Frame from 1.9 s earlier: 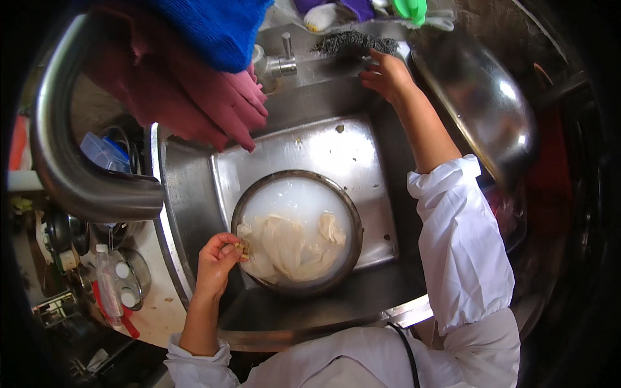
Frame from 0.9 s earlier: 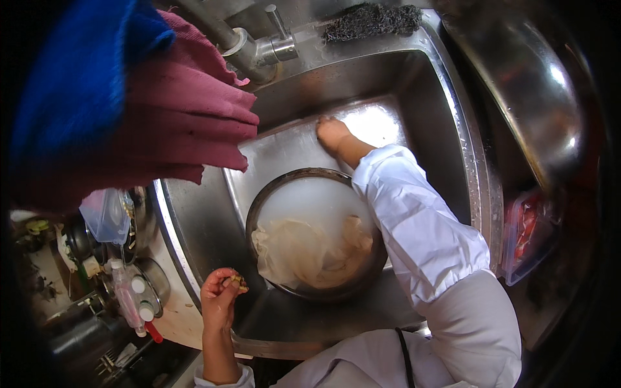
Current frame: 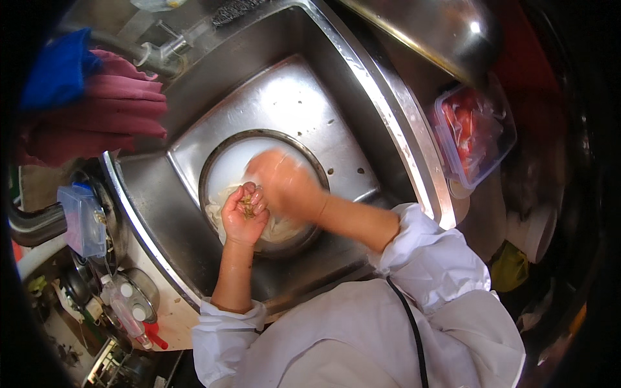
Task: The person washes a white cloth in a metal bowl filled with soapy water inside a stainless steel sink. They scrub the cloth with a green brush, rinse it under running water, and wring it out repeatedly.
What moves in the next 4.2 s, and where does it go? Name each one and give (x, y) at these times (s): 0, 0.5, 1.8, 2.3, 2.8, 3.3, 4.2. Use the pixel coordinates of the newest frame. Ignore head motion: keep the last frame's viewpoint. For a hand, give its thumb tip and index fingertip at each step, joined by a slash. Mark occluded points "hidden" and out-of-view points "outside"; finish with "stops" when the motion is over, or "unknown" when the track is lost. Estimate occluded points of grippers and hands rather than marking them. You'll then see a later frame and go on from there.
handful of brownish food scraps: (247, 205) (236, 226) (258, 281) (274, 362) (278, 338) hidden hidden
left hand: (236, 189)/(244, 194) (228, 211)/(237, 214) (240, 275)/(250, 269) (269, 366)/(266, 362) (275, 341)/(274, 340) outside (250, 378)/(254, 375)
right hand: (273, 175)/(264, 168) (355, 165)/(355, 163) (258, 276)/(250, 282) (222, 273)/(220, 271) (223, 237)/(225, 236) (217, 264)/(220, 266) (262, 233)/(261, 231)

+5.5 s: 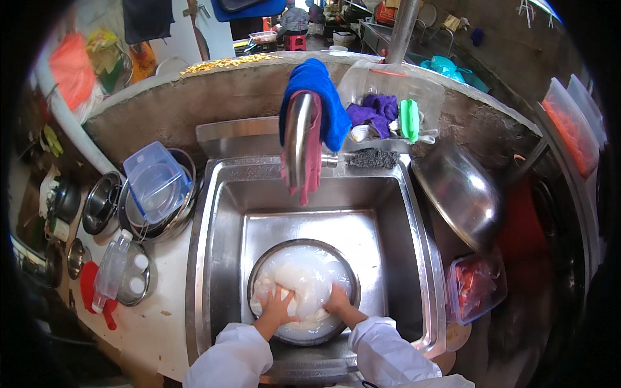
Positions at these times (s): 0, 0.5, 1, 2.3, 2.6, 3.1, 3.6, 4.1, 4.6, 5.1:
white cloth: (303, 289) (293, 288) (325, 273) (304, 289) (309, 301) (323, 306) (305, 305) (319, 303) (303, 304) (317, 302)
left hand: (299, 321)/(292, 294) (289, 314)/(285, 308) (299, 273)/(317, 277) (302, 308)/(289, 294) (317, 322)/(289, 294) (305, 328)/(303, 322) (306, 320)/(305, 316) (301, 325)/(301, 322) (302, 319)/(301, 314) (303, 313)/(300, 308)
right hand: (323, 306)/(334, 283) (324, 302)/(327, 297) (323, 266)/(320, 253) (318, 283)/(322, 283) (303, 286)/(316, 259) (318, 274)/(320, 267) (304, 310)/(306, 306) (312, 273)/(314, 264) (300, 309)/(304, 307) (306, 278)/(310, 276)

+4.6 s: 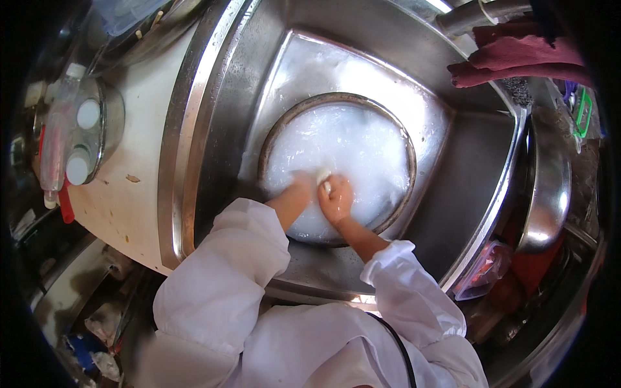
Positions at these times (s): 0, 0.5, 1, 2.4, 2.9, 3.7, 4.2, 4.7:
white cloth: (325, 180) (344, 185) (321, 187) (339, 193) (324, 180) (356, 158) (372, 225) (347, 163)
left hand: (312, 193)/(313, 183) (319, 188)/(316, 177) (313, 193)/(311, 183) (313, 193)/(313, 183) (312, 196)/(312, 186) (312, 149)/(305, 155) (341, 122)/(367, 138) (352, 190)/(350, 167)
right hand: (320, 185)/(325, 184) (343, 147)/(347, 144) (317, 188)/(322, 181) (331, 165)/(335, 159) (321, 189)/(328, 184) (397, 136)/(390, 140) (432, 244)/(414, 248) (335, 217)/(333, 213)

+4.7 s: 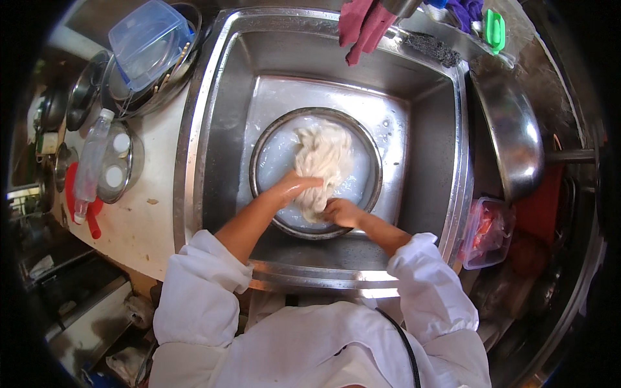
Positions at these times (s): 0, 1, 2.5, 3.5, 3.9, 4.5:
white cloth: (320, 167) (321, 185) (307, 180) (306, 184) (324, 170) (305, 190)
left hand: (323, 182)/(322, 168) (342, 212)/(340, 186) (311, 203)/(304, 197) (313, 218)/(305, 203) (310, 210)/(306, 199) (312, 208)/(305, 203)
right hand: (325, 218)/(322, 215) (335, 169)/(325, 170) (300, 185)/(306, 182) (302, 183)/(307, 182) (319, 153)/(326, 150) (301, 190)/(305, 187)

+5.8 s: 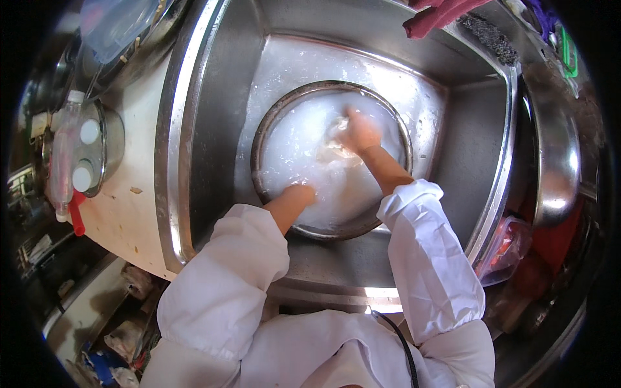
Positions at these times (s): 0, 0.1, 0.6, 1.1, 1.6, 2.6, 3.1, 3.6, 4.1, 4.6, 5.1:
white cloth: (339, 144) (345, 141) (317, 164) (339, 158) (334, 189) (330, 171) (332, 112) (334, 180) (333, 168) (338, 180) (319, 186)
left hand: (323, 202)/(313, 186) (322, 201)/(313, 184) (324, 199)/(317, 183) (304, 155)/(302, 165) (313, 96)/(342, 107) (336, 165)/(336, 162) (319, 123)/(335, 121) (336, 219)/(340, 192) (322, 208)/(301, 156) (327, 205)/(316, 187) (330, 200)/(324, 187)
right hand: (331, 137)/(341, 117) (337, 145)/(347, 127) (315, 167)/(319, 168) (367, 136)/(361, 127) (376, 211)/(370, 204) (359, 151)/(347, 148) (319, 206)/(319, 186) (346, 162)/(351, 161) (339, 149)/(374, 130) (346, 149)/(355, 133) (317, 169)/(323, 168)

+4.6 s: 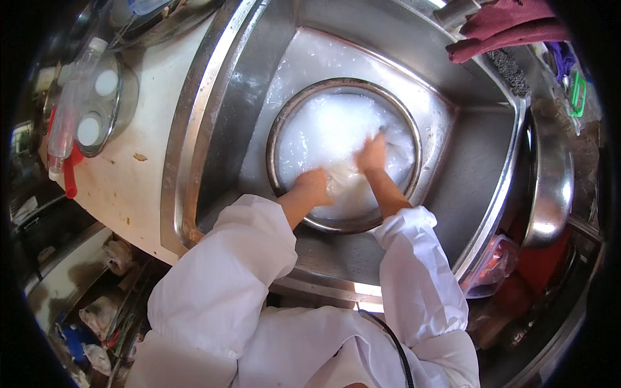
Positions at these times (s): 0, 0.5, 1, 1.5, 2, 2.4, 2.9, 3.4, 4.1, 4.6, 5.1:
white cloth: (343, 178) (324, 182) (348, 169) (324, 176) (353, 172) (328, 169) (342, 194) (349, 158) (341, 185) (330, 179) (335, 192)
left hand: (331, 201)/(321, 183) (334, 197)/(328, 184) (321, 210)/(316, 194) (328, 203)/(325, 184) (324, 205)/(319, 187) (326, 204)/(319, 188) (322, 171)/(324, 150) (355, 168)/(351, 171) (323, 200)/(314, 174) (321, 191)/(320, 181) (330, 190)/(322, 182)
right hand: (355, 149)/(366, 136) (325, 165)/(330, 165) (355, 154)/(363, 141) (326, 168)/(332, 162) (354, 163)/(363, 152) (326, 163)/(331, 160) (360, 175)/(348, 188) (366, 133)/(373, 140) (337, 146)/(348, 128) (323, 186)/(332, 171) (329, 159)/(336, 153)

